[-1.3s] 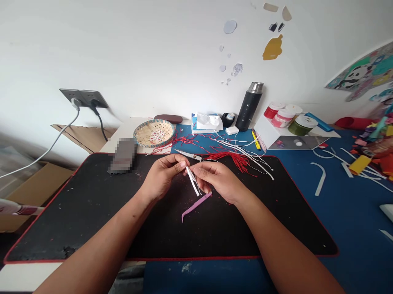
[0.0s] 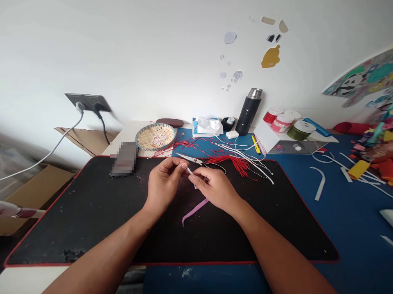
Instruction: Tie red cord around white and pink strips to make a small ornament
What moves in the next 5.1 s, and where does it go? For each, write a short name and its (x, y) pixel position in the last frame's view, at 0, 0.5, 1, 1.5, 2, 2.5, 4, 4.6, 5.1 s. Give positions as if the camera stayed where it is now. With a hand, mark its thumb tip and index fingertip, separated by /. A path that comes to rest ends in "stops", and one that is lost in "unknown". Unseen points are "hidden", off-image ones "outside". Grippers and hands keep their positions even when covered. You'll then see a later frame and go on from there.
left hand: (189, 163)/(186, 167) (187, 162)/(186, 167) (187, 161)/(185, 166) (186, 161)/(185, 167) (187, 162)/(186, 166) (188, 162)/(186, 164) (189, 162)/(191, 163) (194, 169)/(196, 173) (189, 165)/(194, 164)

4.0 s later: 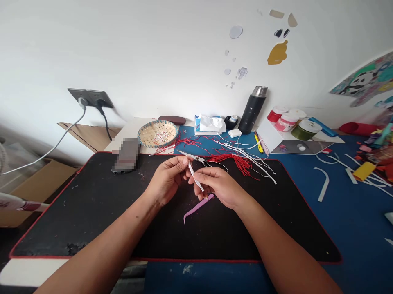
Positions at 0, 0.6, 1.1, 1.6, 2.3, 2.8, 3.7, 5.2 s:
left hand: (191, 159)/(193, 160) (197, 167)/(198, 170) (192, 163)/(196, 162) (193, 165)/(198, 163) (192, 165)/(195, 166) (189, 162)/(191, 163) (190, 167)/(191, 166) (196, 167)/(196, 165)
right hand: (192, 174)/(190, 184) (195, 170)/(188, 180) (194, 172)/(192, 182) (195, 173)/(192, 183) (194, 172)/(189, 184) (195, 171)/(194, 172) (191, 178)/(182, 175) (195, 170)/(197, 174)

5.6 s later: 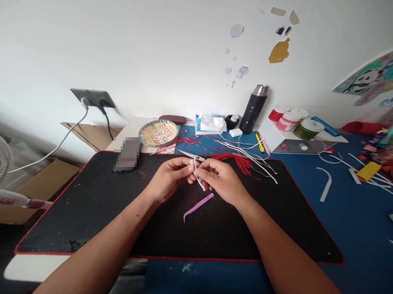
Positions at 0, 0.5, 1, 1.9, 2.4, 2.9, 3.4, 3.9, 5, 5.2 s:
right hand: (193, 170)/(198, 175) (194, 169)/(198, 175) (192, 170)/(194, 180) (192, 174)/(192, 183) (194, 169)/(193, 181) (193, 172)/(191, 181) (193, 172)/(191, 180) (194, 171)/(192, 179) stops

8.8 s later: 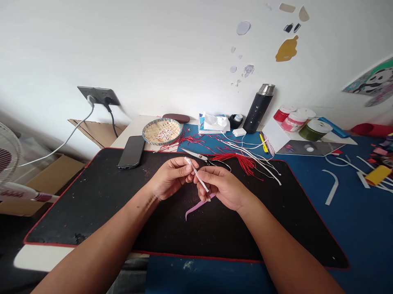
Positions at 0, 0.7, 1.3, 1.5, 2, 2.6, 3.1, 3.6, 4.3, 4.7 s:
white knotted cord piece: (196, 173) (191, 164) (193, 167) (193, 166) (197, 168) (198, 167) (196, 164) (195, 165) (198, 175) (199, 181)
left hand: (194, 168)/(197, 167) (188, 156)/(190, 157) (193, 162)/(195, 162) (194, 162)/(197, 163) (199, 165)/(198, 168) (201, 167)/(199, 168) (202, 168)/(200, 166) (201, 169)/(200, 167) (202, 176)/(203, 177) (204, 182)/(203, 185)
right hand: (196, 172)/(196, 183) (195, 169)/(196, 171) (195, 171)/(192, 169) (196, 170)/(194, 171) (198, 166)/(201, 170) (198, 166)/(203, 171) (197, 166)/(202, 170) (198, 169)/(202, 171) (201, 165)/(196, 168) (198, 170)/(196, 174)

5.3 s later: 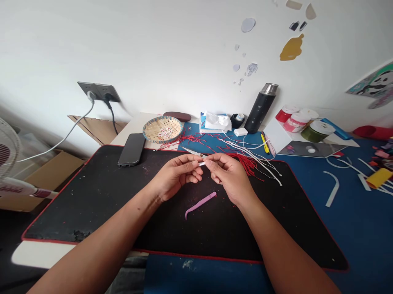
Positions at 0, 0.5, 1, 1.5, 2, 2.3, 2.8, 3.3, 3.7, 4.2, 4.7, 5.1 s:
right hand: (206, 160)/(205, 162) (200, 163)/(199, 165) (203, 164)/(201, 167) (203, 163)/(201, 170) (204, 163)/(203, 169) (203, 163)/(201, 168) (205, 161)/(203, 169) (212, 153)/(206, 160) (204, 160)/(204, 165) (206, 159)/(204, 165) (205, 160)/(204, 166) (203, 162)/(202, 168)

